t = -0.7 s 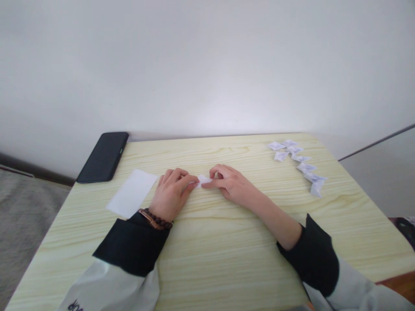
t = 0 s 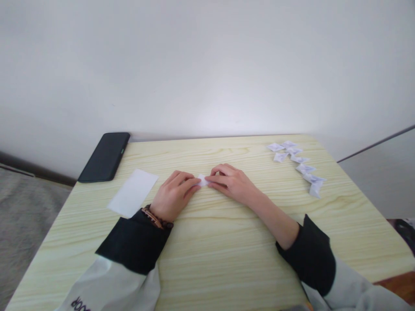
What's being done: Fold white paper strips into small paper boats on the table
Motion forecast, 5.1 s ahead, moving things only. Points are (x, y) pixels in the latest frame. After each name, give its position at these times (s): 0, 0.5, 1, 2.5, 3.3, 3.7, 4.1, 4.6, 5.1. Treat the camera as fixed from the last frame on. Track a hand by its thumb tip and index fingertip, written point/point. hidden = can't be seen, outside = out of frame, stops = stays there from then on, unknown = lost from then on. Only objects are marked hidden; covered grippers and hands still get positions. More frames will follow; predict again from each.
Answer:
folded white paper boat: (202, 181) (204, 181) (202, 185) (202, 193) (203, 190) (204, 200) (211, 190) (206, 184) (206, 181)
left hand: (199, 186)/(201, 182) (200, 187)/(203, 182) (201, 187)/(203, 188) (195, 183)/(193, 195) (197, 182)/(193, 197) (204, 193)/(203, 202) (195, 190)/(196, 204) (204, 186)/(201, 178) (202, 186)/(200, 178)
right hand: (210, 185)/(206, 182) (210, 181)/(207, 182) (208, 189)/(206, 190) (215, 194)/(218, 199) (213, 188)/(217, 199) (207, 196)/(211, 202) (217, 183)/(224, 195) (212, 186)/(204, 181) (212, 185)/(210, 178)

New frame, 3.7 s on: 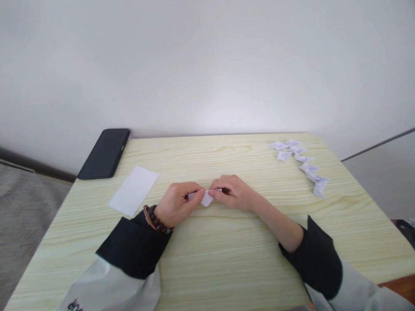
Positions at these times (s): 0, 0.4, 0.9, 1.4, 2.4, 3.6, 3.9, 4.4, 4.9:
folded white paper boat: (206, 199) (213, 188) (208, 182) (208, 180) (202, 180) (205, 182) (205, 182) (205, 179) (207, 183)
left hand: (206, 192)/(205, 201) (197, 189)/(198, 202) (206, 184)/(203, 177) (204, 184)/(202, 177) (202, 182)/(197, 178) (204, 185)/(200, 171) (203, 185)/(200, 184) (201, 185)/(199, 178) (201, 183)/(202, 183)
right hand: (209, 194)/(213, 200) (219, 182)/(227, 194) (214, 185)/(206, 179) (214, 183)/(213, 176) (212, 185)/(211, 189) (213, 183)/(216, 182) (213, 186)/(217, 185) (215, 177)/(217, 173) (214, 183)/(215, 178)

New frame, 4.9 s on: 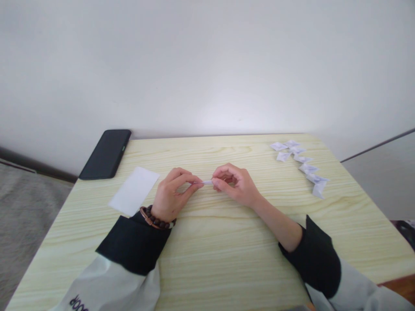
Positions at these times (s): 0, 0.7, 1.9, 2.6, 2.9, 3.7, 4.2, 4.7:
folded white paper boat: (207, 183) (203, 188) (206, 180) (207, 180) (207, 180) (202, 195) (198, 194) (197, 195)
right hand: (213, 184)/(214, 178) (213, 185)/(212, 179) (212, 184)/(207, 185) (211, 184)/(210, 187) (211, 184)/(210, 179) (213, 186)/(210, 187) stops

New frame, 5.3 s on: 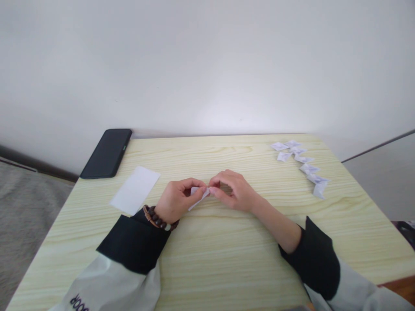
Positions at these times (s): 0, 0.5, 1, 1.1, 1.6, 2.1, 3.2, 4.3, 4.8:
folded white paper boat: (202, 195) (202, 195) (203, 193) (204, 179) (206, 176) (205, 177) (206, 180) stops
left hand: (207, 189)/(206, 192) (208, 189)/(207, 192) (208, 189)/(206, 187) (206, 184)/(200, 178) (201, 179)/(194, 175) (200, 180)/(199, 174) (202, 183)/(201, 183) (202, 181)/(196, 172) (201, 186)/(203, 185)
right hand: (211, 192)/(210, 191) (213, 191)/(211, 197) (213, 188)/(215, 193) (217, 178)/(218, 186) (215, 180)/(215, 177) (216, 182)/(215, 180) (216, 183)/(213, 184) (213, 181)/(209, 172) (214, 179)/(211, 179)

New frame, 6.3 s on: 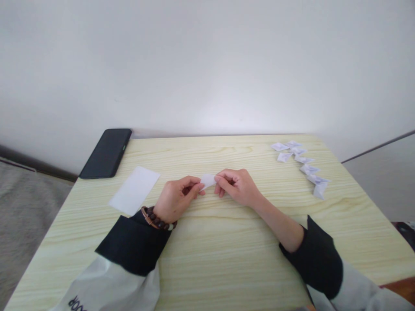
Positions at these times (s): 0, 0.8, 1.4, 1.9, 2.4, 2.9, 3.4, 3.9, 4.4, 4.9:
folded white paper boat: (207, 181) (207, 187) (205, 193) (205, 182) (207, 186) stops
left hand: (205, 186)/(203, 188) (208, 189)/(203, 203) (204, 186)/(204, 194) (201, 183)/(200, 194) (209, 193)/(209, 177) (210, 194)/(207, 178) (208, 193)/(207, 179) (208, 192)/(207, 180) (208, 192)/(208, 179) (205, 188)/(206, 179)
right hand: (215, 179)/(215, 189) (213, 187)/(223, 199) (207, 188)/(215, 197) (214, 181)/(223, 195) (214, 183)/(226, 197) (211, 191)/(211, 194) (211, 192)/(212, 195) (211, 190)/(212, 194) (210, 190)/(210, 193) (215, 188)/(214, 194)

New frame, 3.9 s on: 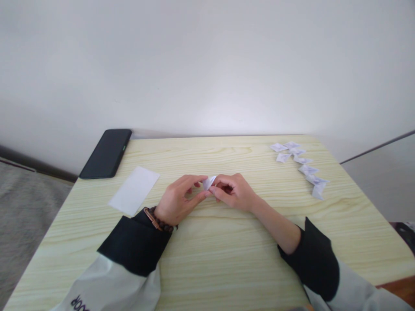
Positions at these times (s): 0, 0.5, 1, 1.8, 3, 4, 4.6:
folded white paper boat: (208, 182) (208, 182) (208, 184) (208, 187) (209, 193) (203, 187) (205, 186)
right hand: (211, 191)/(212, 194) (210, 191)/(210, 193) (215, 189)/(214, 194) (212, 189)/(217, 193) (208, 194)/(218, 199) (212, 196)/(207, 185) (208, 192)/(208, 186)

